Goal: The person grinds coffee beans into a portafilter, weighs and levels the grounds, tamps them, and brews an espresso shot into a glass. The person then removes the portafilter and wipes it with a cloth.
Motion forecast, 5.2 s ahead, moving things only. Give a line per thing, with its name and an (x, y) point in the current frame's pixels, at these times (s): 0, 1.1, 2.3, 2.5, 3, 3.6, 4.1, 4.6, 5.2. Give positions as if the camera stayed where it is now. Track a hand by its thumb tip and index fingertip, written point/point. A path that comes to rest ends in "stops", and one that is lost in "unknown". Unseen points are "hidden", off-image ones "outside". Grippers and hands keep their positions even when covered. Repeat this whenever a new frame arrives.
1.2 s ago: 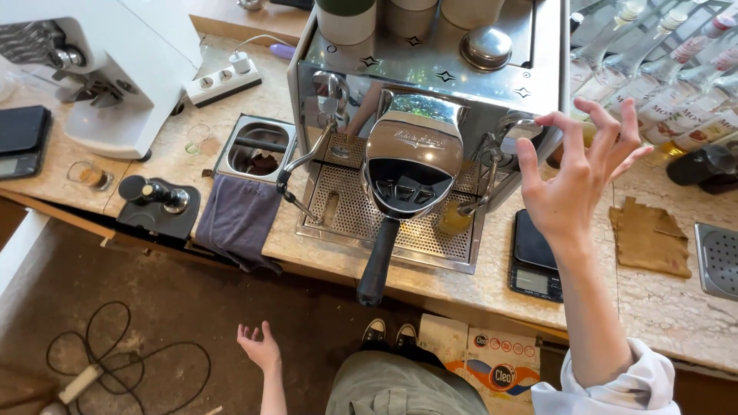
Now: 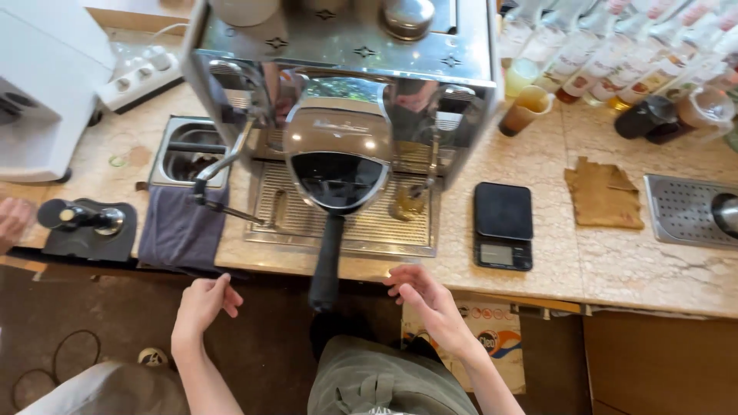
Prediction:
black-handled steel portafilter: (330, 246) (297, 215) (168, 208) (180, 152) (192, 156) (189, 141) (177, 150) (173, 173) (187, 192)
dark purple-grey cloth: (182, 229) (182, 229) (224, 238) (236, 240) (234, 249) (232, 252) (222, 249) (172, 232) (186, 166)
left hand: (227, 277)/(240, 308) (173, 42)/outside (212, 275)/(189, 267) (219, 280)/(206, 273) (195, 293)/(203, 288) (179, 301)/(188, 297) (172, 297)/(173, 305) (131, 269)/(161, 244) (185, 176)/(191, 174)
right hand: (402, 289)/(390, 277) (282, 207)/(278, 223) (168, 230)/(179, 232) (171, 175)/(205, 171) (187, 169)/(217, 165) (182, 142)/(208, 153) (173, 165)/(198, 175) (178, 178)/(177, 197) (185, 194)/(190, 213)

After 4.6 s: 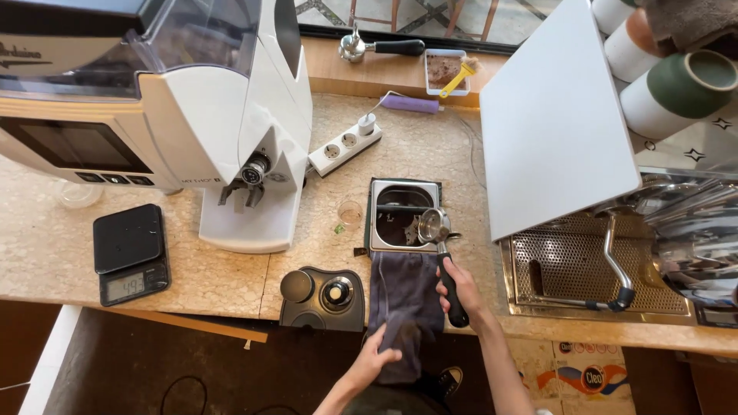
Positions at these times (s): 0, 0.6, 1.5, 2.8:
black-handled steel portafilter: (443, 256) (456, 274) (456, 264) (448, 223)
dark purple-grey cloth: (405, 307) (413, 239) (421, 261) (420, 252)
left hand: (399, 353)/(403, 321) (446, 256)/(438, 251) (438, 220)/(434, 220) (400, 222)/(405, 217)
right hand: (443, 260)/(437, 277) (453, 276)/(446, 292) (452, 271)/(447, 287) (445, 234)/(459, 234)

